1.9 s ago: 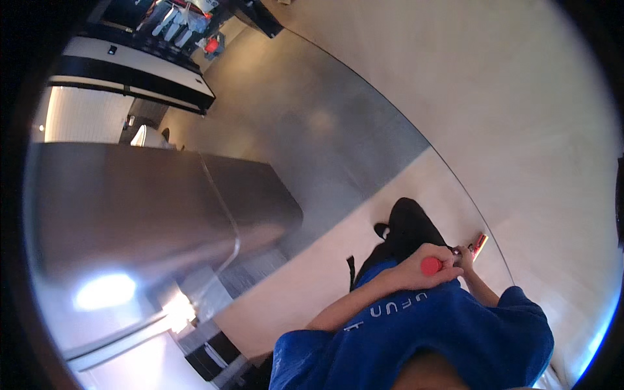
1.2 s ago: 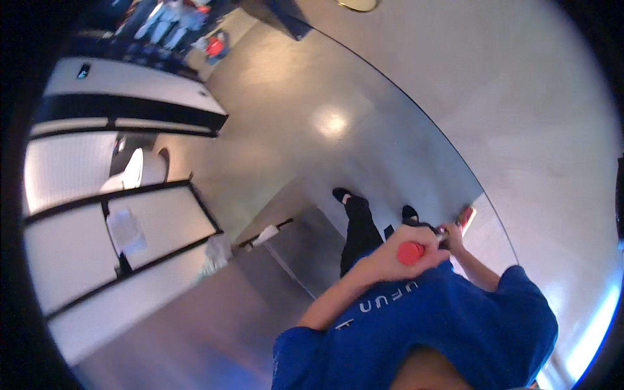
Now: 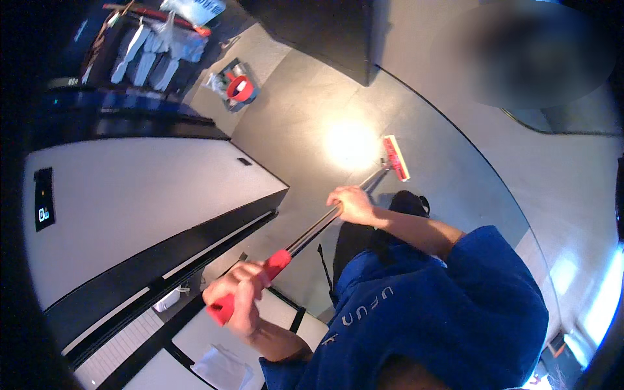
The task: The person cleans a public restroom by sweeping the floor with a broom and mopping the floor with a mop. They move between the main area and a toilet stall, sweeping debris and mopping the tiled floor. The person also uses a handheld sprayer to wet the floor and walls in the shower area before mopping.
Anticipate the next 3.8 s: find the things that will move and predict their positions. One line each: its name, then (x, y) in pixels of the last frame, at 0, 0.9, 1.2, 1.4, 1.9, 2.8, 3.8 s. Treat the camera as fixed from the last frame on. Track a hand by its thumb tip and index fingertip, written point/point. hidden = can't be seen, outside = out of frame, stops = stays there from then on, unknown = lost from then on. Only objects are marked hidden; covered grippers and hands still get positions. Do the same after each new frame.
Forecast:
red sponge mop with metal pole: (327, 218) (227, 141) (242, 159) (245, 212) (251, 183) (283, 255) (278, 286)
left hand: (249, 283)/(250, 299) (210, 152)/(212, 155) (225, 195)/(224, 196) (167, 293)/(189, 294) (235, 216)/(238, 224) outside/(253, 381) (250, 381)/(246, 380)
right hand: (338, 209)/(333, 204) (249, 140)/(246, 143) (263, 163)/(259, 168) (290, 232)/(285, 236) (280, 168)/(276, 170) (312, 276)/(307, 274) (293, 295)/(290, 292)

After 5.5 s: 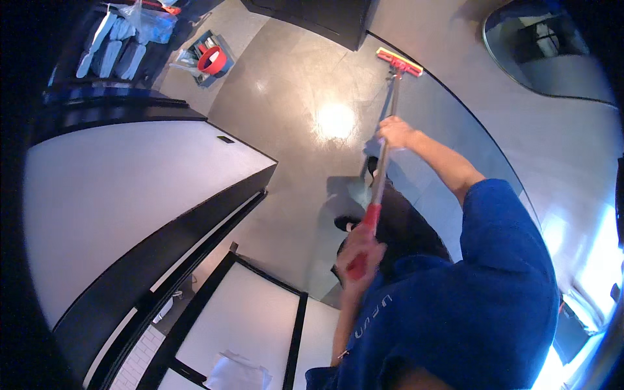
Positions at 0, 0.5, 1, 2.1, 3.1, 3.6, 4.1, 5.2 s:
red sponge mop with metal pole: (383, 161) (293, 290) (408, 221) (457, 227) (409, 263) (458, 253) (327, 288) (264, 323)
left hand: (385, 251)/(377, 251) (250, 389)/outside (376, 299)/(371, 300) (444, 281)/(445, 281) outside (441, 284)/(441, 283) (258, 385)/(246, 375) (202, 384)/(200, 376)
right hand: (386, 145)/(382, 140) (282, 299)/(281, 297) (401, 203)/(399, 198) (446, 212)/(447, 211) (362, 257)/(368, 251) (454, 244)/(457, 236) (298, 257)/(302, 256) (254, 282)/(257, 283)

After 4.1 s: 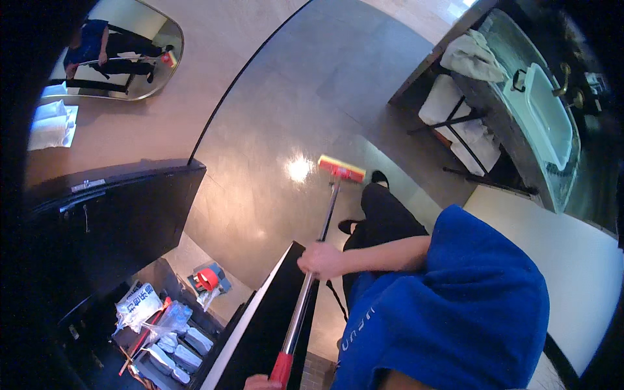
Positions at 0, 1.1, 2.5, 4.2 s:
red sponge mop with metal pole: (314, 265) (364, 337) (327, 337) (332, 367)
right hand: (314, 273)/(311, 269) (343, 319)/(342, 318) (318, 313)/(316, 311) (321, 338)/(322, 339)

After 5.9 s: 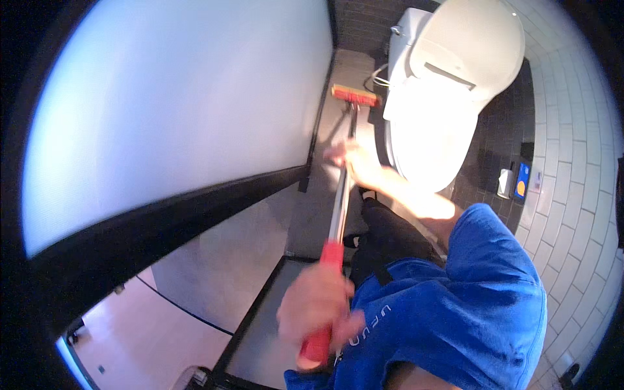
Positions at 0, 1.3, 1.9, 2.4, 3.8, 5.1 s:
red sponge mop with metal pole: (342, 195) (465, 242) (501, 198) (500, 242) (477, 252) (373, 286)
left hand: (360, 295)/(346, 301) (481, 347)/(455, 336) (513, 264)/(510, 262) (517, 331)/(513, 325) (485, 343)/(477, 334) outside/(294, 379)
right hand: (343, 159)/(341, 157) (430, 217)/(430, 212) (479, 162)/(483, 160) (472, 203)/(471, 206) (453, 211)/(456, 215) (366, 236)/(367, 243)

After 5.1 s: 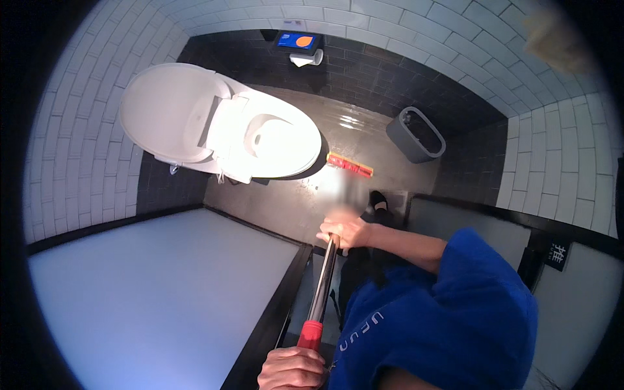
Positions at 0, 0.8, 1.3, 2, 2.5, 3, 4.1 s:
red sponge mop with metal pole: (331, 255) (354, 240) (330, 220) (314, 110) (289, 123) (276, 136) (267, 110)
left hand: outside/(312, 389) (350, 328)/(338, 336) outside/(248, 382) (228, 55)/(224, 90) (185, 109)/(185, 141) (166, 149)/(175, 174) (211, 187)/(216, 213)
right hand: (321, 234)/(331, 232) (349, 213)/(357, 216) (313, 206)/(321, 207) (298, 133)/(305, 133) (294, 143)/(298, 138) (290, 151)/(292, 147) (336, 106)/(327, 98)

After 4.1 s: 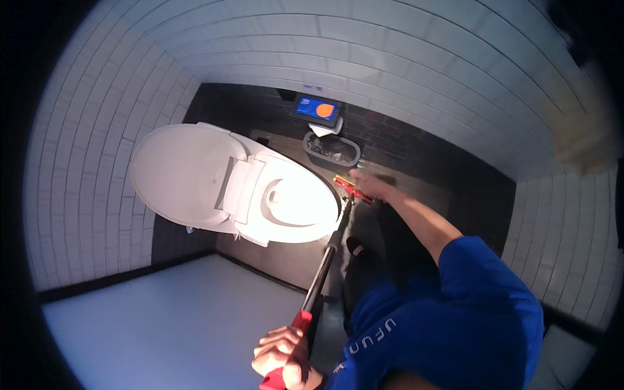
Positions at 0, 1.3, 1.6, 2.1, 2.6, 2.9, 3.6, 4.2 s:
red sponge mop with metal pole: (322, 270) (359, 223) (417, 239) (397, 292) (377, 341) (352, 387) outside (362, 386)
left hand: (298, 361)/(291, 359) (258, 324)/(264, 325) (400, 276)/(383, 277) outside outside outside outside outside
right hand: (357, 184)/(348, 173) (348, 231)/(351, 225) (415, 228)/(420, 230) (372, 283)/(370, 281) (362, 313)/(363, 307) (349, 353)/(344, 353) (340, 372)/(344, 366) (365, 346)/(369, 345)

